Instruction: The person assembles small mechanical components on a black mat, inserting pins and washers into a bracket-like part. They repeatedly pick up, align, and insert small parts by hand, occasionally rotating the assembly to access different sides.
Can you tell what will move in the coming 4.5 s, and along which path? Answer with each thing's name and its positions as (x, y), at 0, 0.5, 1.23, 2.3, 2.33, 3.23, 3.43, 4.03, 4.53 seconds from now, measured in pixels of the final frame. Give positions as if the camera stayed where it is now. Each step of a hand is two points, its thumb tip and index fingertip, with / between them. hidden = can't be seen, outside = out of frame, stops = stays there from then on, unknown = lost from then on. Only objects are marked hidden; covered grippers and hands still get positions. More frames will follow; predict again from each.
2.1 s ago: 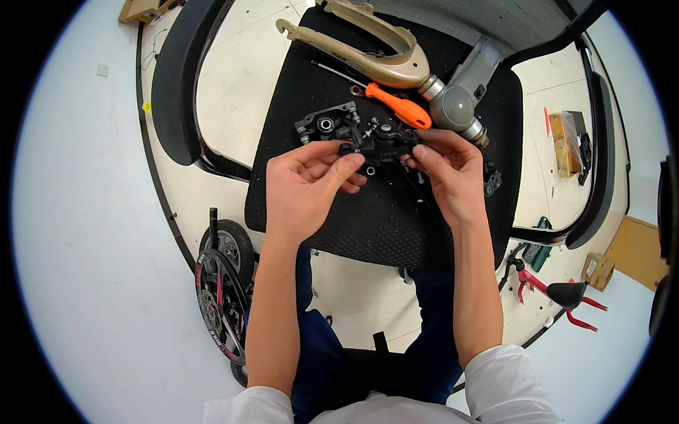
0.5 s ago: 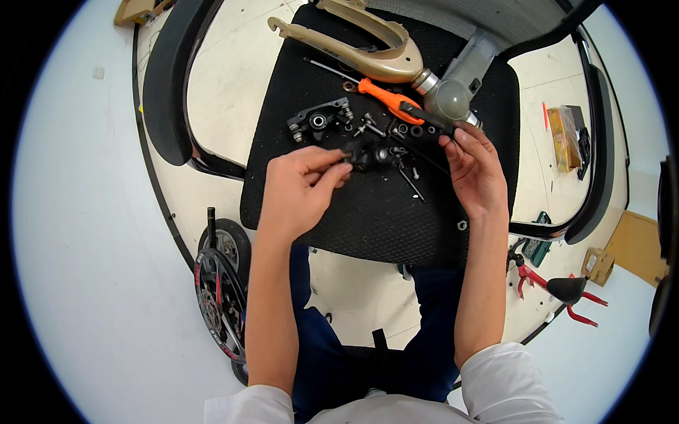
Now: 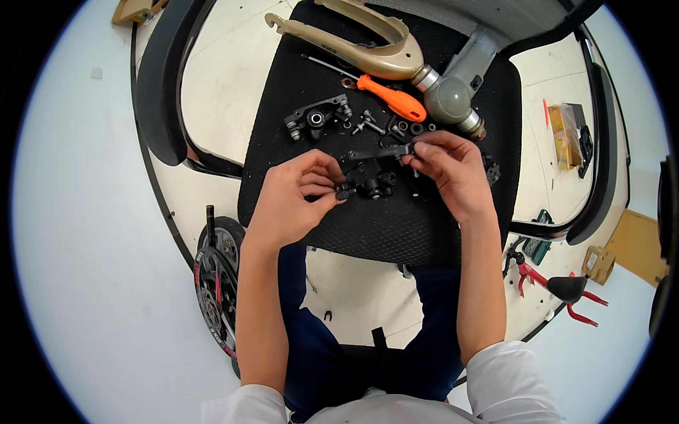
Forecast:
black mounting bracket: (380, 153) (364, 180) (398, 159) (356, 147) (356, 144) (351, 157) (355, 166) stops
black brake caliper: (369, 182) (368, 186) (369, 183) (355, 134) (354, 134) (354, 159) (352, 172) stops
left hand: (336, 197)/(338, 174) (339, 196)/(341, 180) (349, 195)/(346, 174) (330, 149)/(331, 145) (330, 149)/(331, 146) (327, 159)/(330, 162) (325, 171)/(328, 169) unknown
right hand: (420, 146)/(413, 141) (396, 175)/(394, 171) (433, 156)/(427, 145) (383, 133)/(383, 127) (383, 132)/(383, 126) (375, 141)/(378, 140) (388, 140)/(388, 136) (389, 142)/(389, 130) (381, 144)/(377, 127)

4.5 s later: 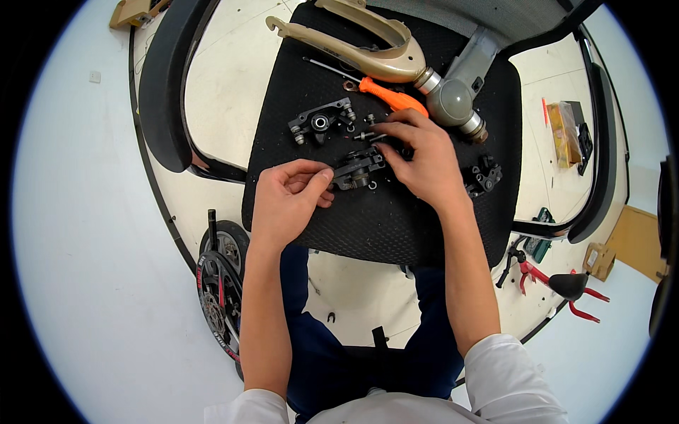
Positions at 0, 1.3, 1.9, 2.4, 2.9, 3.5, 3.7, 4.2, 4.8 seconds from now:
black mounting bracket: (356, 167) (353, 147) stops
silver bolt with washers: (365, 136) (382, 133) (378, 139) (379, 141) (375, 143) (380, 143) (383, 138) (373, 146) (370, 148)
left hand: (328, 173)/(329, 172) (327, 166)/(324, 163) (326, 167)/(322, 163) (327, 166)/(322, 162) (329, 166)/(324, 160) (330, 167)/(325, 160) (328, 165)/(325, 158) (328, 168)/(329, 157) (326, 164)/(326, 153)

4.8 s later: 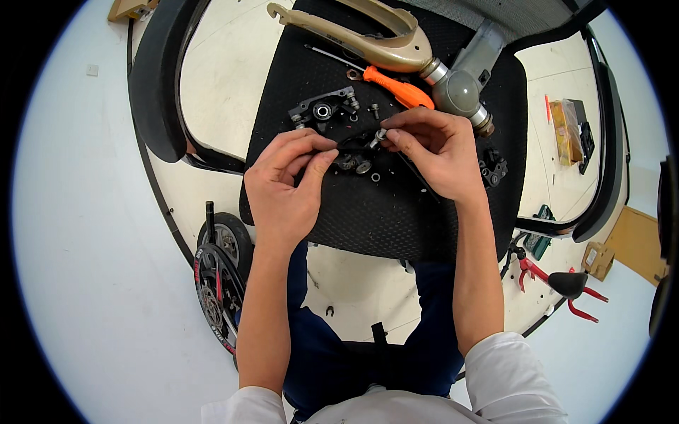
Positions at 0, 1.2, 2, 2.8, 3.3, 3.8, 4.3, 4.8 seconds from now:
black mounting bracket: (355, 142) (359, 142) (361, 142) (360, 152) stops
silver bolt with washers: (378, 138) (378, 134) (384, 126) (383, 133) (382, 138) (383, 137) (384, 142) (378, 122)
left hand: (329, 154)/(329, 143) (333, 150)/(331, 138) (331, 147)/(327, 134) (340, 158)/(336, 143) (345, 164)/(342, 153) stops
right hand: (390, 135)/(386, 124) (381, 122)/(384, 123) (383, 110)/(377, 115) (378, 120)/(372, 119) (375, 126)/(375, 127) (382, 122)/(374, 128) (373, 129)/(372, 121) (373, 133)/(380, 125)

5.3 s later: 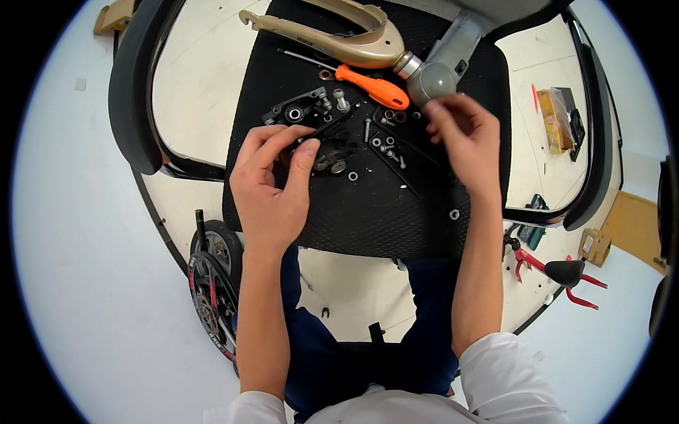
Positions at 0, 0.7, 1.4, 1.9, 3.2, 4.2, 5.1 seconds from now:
black mounting bracket: (330, 126) (308, 98) (301, 154) (363, 197) (389, 207) (384, 198) (384, 195)
silver bolt with washers: (341, 101) (339, 83) (332, 169) (388, 207) (408, 228) (403, 213) (404, 207)
silver bolt with washers: (367, 129) (404, 113) (431, 135) (459, 206) (418, 118) (389, 160) (384, 165)
left hand: (313, 144)/(309, 131) (256, 90)/(278, 77) (263, 127)/(298, 116) (329, 153)/(361, 152) (376, 168)/(395, 171) (363, 157)/(382, 154) (372, 158)/(382, 155)
right hand: (425, 107)/(423, 102) (407, 113)/(411, 105) (431, 142)/(431, 127) (455, 203)/(457, 194) (422, 122)/(427, 116) (394, 164)/(396, 153) (391, 155)/(396, 158)

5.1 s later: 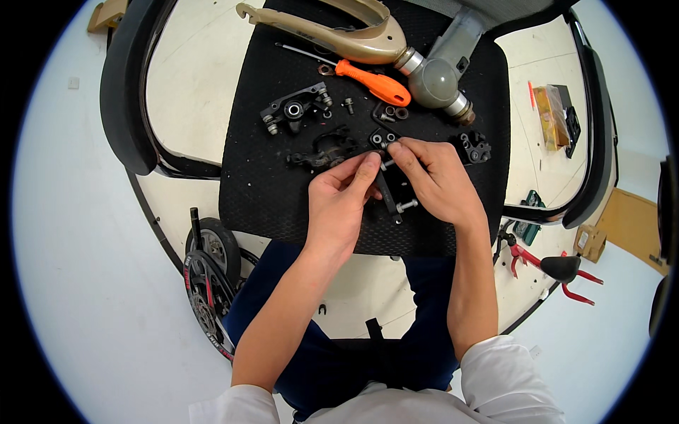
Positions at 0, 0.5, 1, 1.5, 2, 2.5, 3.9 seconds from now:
black mounting bracket: (386, 193) (390, 191) (407, 192) (341, 146) (329, 150) (325, 148) (350, 174)
black brake caliper: (329, 152) (329, 152) (329, 152) (329, 152) (329, 152) (329, 152) (344, 162)
silver bolt with washers: (406, 206) (412, 204) (424, 201) (365, 129) (348, 133) (342, 132) (371, 158)
silver bolt with washers: (388, 163) (395, 160) (404, 166) (318, 129) (306, 139) (301, 137) (333, 168)
left hand: (374, 156)/(383, 153) (376, 156)/(385, 153) (392, 172)/(391, 159) (315, 153)/(309, 140) (301, 160)/(296, 150) (297, 158)/(292, 150) (320, 190)/(318, 172)
right hand: (394, 152)/(398, 156) (401, 147)/(407, 157) (405, 148)/(409, 167) (371, 146)/(370, 118) (362, 143)/(352, 121) (364, 146)/(354, 128) (378, 167)/(376, 151)

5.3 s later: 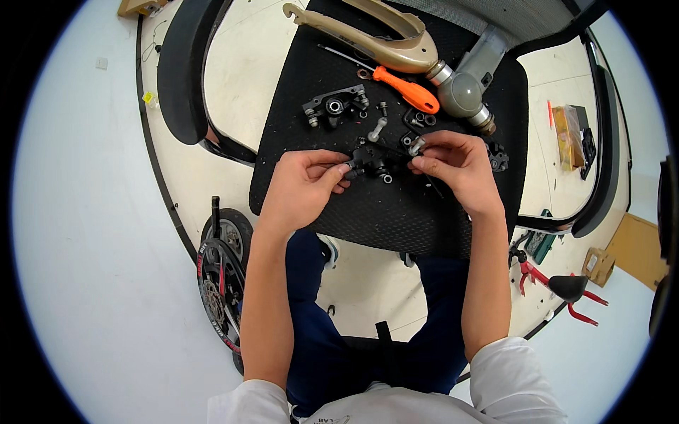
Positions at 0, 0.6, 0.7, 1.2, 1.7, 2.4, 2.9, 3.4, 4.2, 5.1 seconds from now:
black mounting bracket: (390, 152) (391, 160) (379, 168) (368, 167) (378, 162) (367, 172) (371, 168) (368, 184) (341, 214) (344, 175)
black brake caliper: (368, 162) (365, 180) (365, 179) (365, 179) (378, 148) (371, 156) (375, 151) (371, 162) stops
silver bolt with washers: (416, 147) (420, 150) (406, 157) (386, 156) (399, 148) (387, 170) (391, 165) (389, 176) (356, 195) (371, 194)
silver bolt with washers: (377, 129) (376, 137) (361, 146) (347, 154) (359, 151) (347, 171) (352, 164) (357, 167) hidden (352, 156)
left hand: (344, 169)/(347, 160) (328, 187)/(336, 176) (329, 191)/(334, 173) (342, 161)/(339, 164) (348, 165)/(348, 155) (334, 175)/(342, 160) (339, 170)/(345, 154) (343, 184)/(340, 173) (342, 224)/(323, 240) (356, 182)/(353, 187)
right hand: (415, 163)/(415, 144) (423, 167)/(418, 148) (410, 172)/(406, 157) (394, 167)/(391, 161) (404, 160)/(402, 143) (400, 170)/(396, 154) (401, 169)/(402, 148) (389, 190)/(405, 182) (367, 185)/(369, 192) (372, 193)/(369, 191)

